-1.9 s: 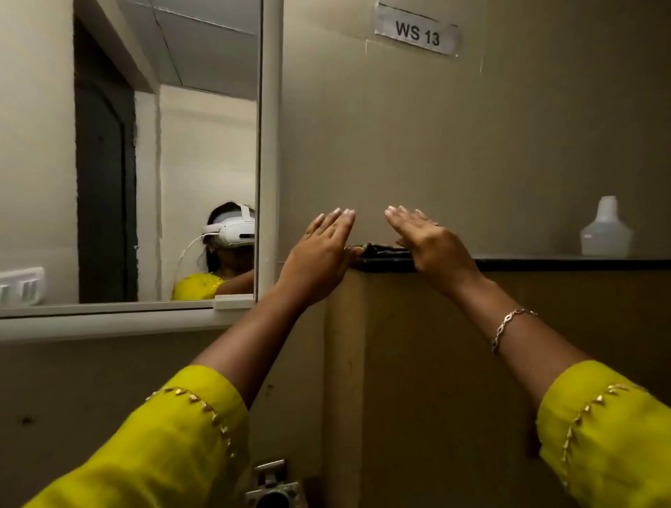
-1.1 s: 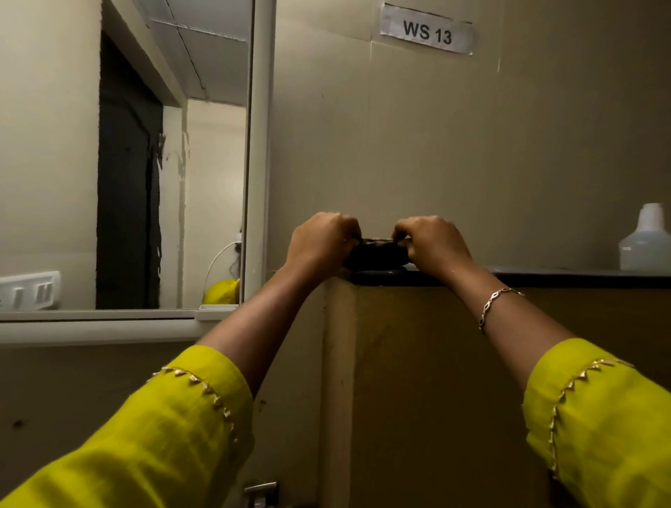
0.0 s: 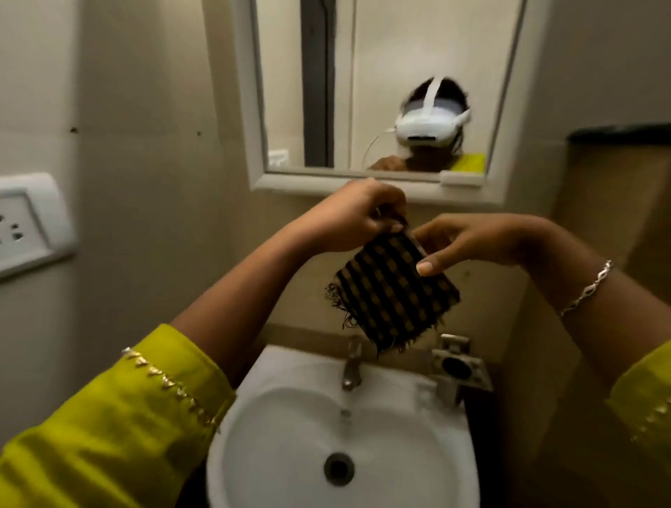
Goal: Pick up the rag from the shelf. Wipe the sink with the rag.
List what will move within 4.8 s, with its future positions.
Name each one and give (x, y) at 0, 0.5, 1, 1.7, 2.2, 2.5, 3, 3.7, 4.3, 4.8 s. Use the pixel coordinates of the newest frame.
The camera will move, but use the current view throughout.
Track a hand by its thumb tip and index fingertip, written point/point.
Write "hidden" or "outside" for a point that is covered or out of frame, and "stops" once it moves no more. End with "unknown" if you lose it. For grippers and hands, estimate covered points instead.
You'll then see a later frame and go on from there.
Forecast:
dark checkered rag: (394, 289) (298, 438) (311, 466) (321, 367) (283, 356) (261, 360) (250, 377) (330, 376) (279, 378) (231, 403)
left hand: (399, 221)/(406, 221) (265, 344)/(262, 342) (249, 436)/(221, 409) (245, 435)/(221, 405) (245, 444)/(226, 409) (247, 433)/(222, 409) (254, 428)/(217, 402) (253, 434)/(217, 405) (253, 424)/(215, 402) (230, 410)/(208, 401)
right hand: (417, 276)/(393, 270) (287, 421)/(285, 418) (307, 458)/(304, 450) (290, 373)/(318, 362) (258, 367)/(271, 364) (236, 367)/(240, 367) (227, 390)/(226, 382) (312, 389)/(323, 369) (265, 404)/(263, 376) (233, 380)/(230, 378)

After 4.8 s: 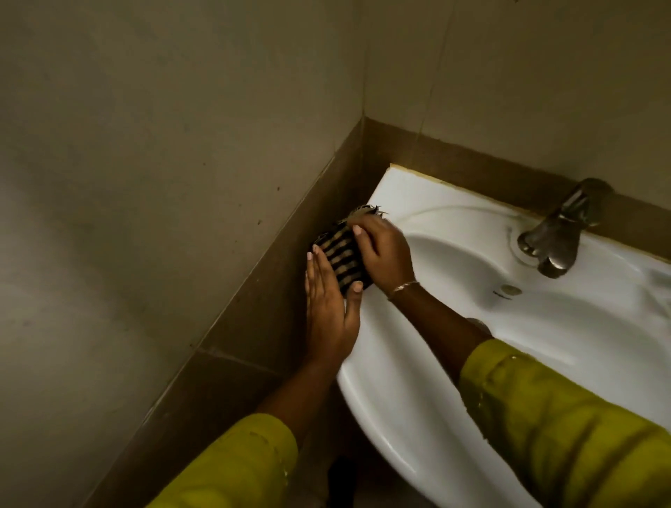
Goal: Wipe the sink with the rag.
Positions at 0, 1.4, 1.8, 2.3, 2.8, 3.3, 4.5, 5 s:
dark checkered rag: (348, 249) (356, 349) (401, 424) (487, 494) outside outside outside (650, 290)
left hand: (361, 278)/(319, 246) (373, 357)/(355, 304) (416, 438)/(377, 372) outside/(466, 430) outside/(595, 474) outside outside/(621, 337) (624, 393)/(557, 312)
right hand: (355, 223)/(346, 214) (321, 358)/(339, 309) (364, 431)/(362, 387) (452, 496)/(435, 461) outside/(555, 502) outside/(637, 503) (660, 358)/outside (613, 300)/(665, 272)

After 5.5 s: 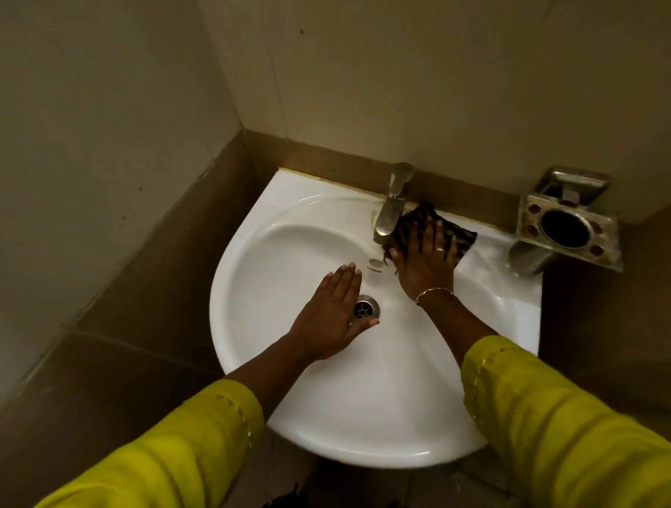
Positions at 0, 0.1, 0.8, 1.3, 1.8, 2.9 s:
dark checkered rag: (430, 236) (423, 239) (366, 237) (309, 221) (255, 246) (269, 358)
left hand: (378, 319)/(358, 268) (366, 317)/(350, 269) (282, 300)/(260, 267) (263, 284)/(237, 255) (253, 279)/(229, 252) (277, 321)/(269, 287)
right hand: (392, 247)/(415, 222) (390, 254)/(408, 230) (369, 260)/(350, 231) (304, 240)/(291, 214) (243, 256)/(247, 226) (231, 391)/(238, 341)

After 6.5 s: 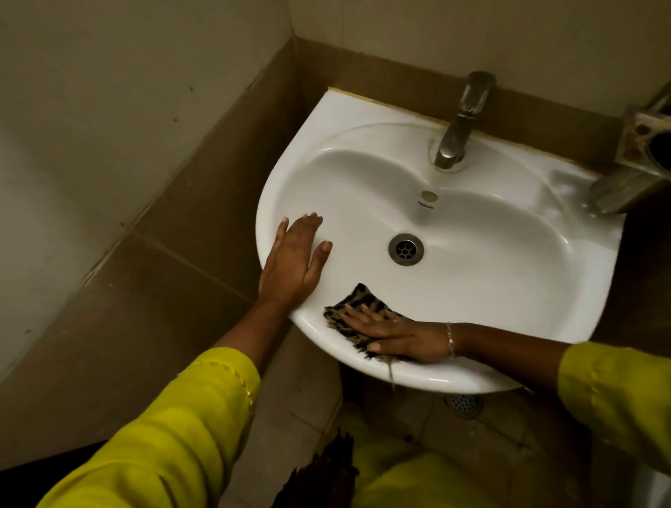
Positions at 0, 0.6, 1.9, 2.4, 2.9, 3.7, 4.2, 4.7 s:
dark checkered rag: (365, 322) (307, 213) hidden (349, 304) (435, 331) (489, 238) (440, 206) (475, 238)
right hand: (365, 340)/(339, 316) (295, 262)/(292, 237) unknown

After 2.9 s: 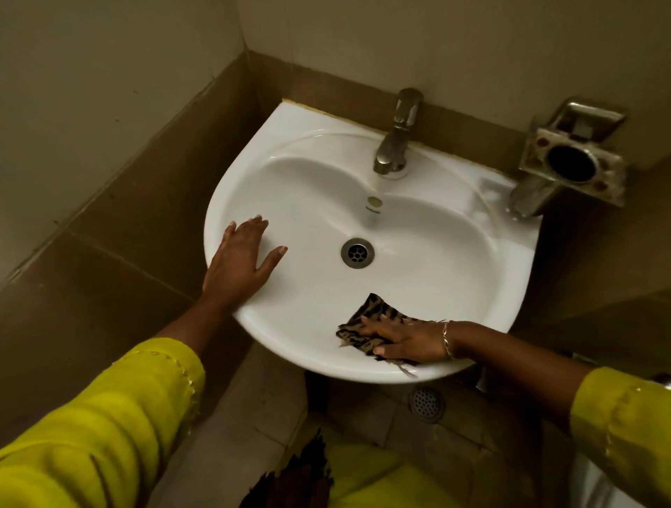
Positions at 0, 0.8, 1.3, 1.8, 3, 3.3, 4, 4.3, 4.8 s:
dark checkered rag: (379, 328) (432, 241) (388, 211) (420, 242) (276, 215) (292, 196) (310, 273) (349, 307) (388, 255)
right hand: (372, 349)/(354, 325) (446, 260)/(440, 250) (409, 221)/(383, 220) (424, 269)/(401, 253) (272, 250)/(254, 230) (295, 237)/(287, 205) (292, 301)/(283, 281) (354, 327)/(328, 308) (427, 307)/(393, 279)

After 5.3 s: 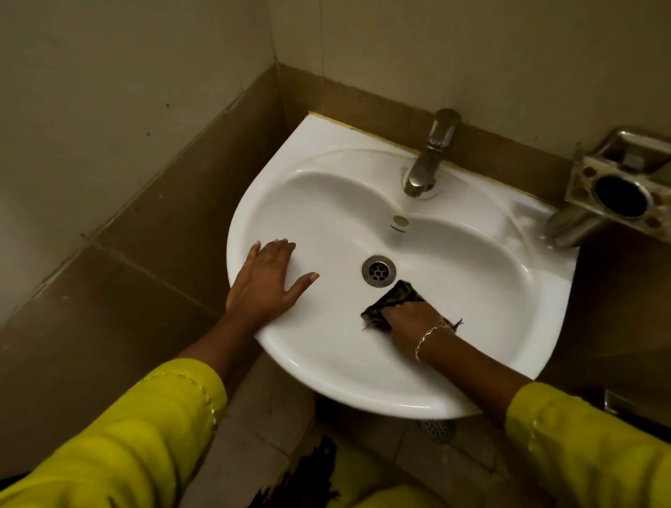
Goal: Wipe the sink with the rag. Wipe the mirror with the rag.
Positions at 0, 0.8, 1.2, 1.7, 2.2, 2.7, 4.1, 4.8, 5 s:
dark checkered rag: (398, 308) (359, 213) (360, 216) (425, 262) (398, 301) (325, 306) hidden hidden hidden
left hand: (315, 272)/(291, 242) (310, 262)/(291, 245) (310, 261)/(291, 243) (312, 265)/(290, 245) (311, 269)/(293, 244) (302, 261)/(294, 241) unknown
right hand: (380, 316)/(382, 310) (364, 224)/(361, 195) (375, 255)/(367, 246) (405, 286)/(405, 262) (378, 312)/(372, 297) (318, 291)/(310, 279) unknown

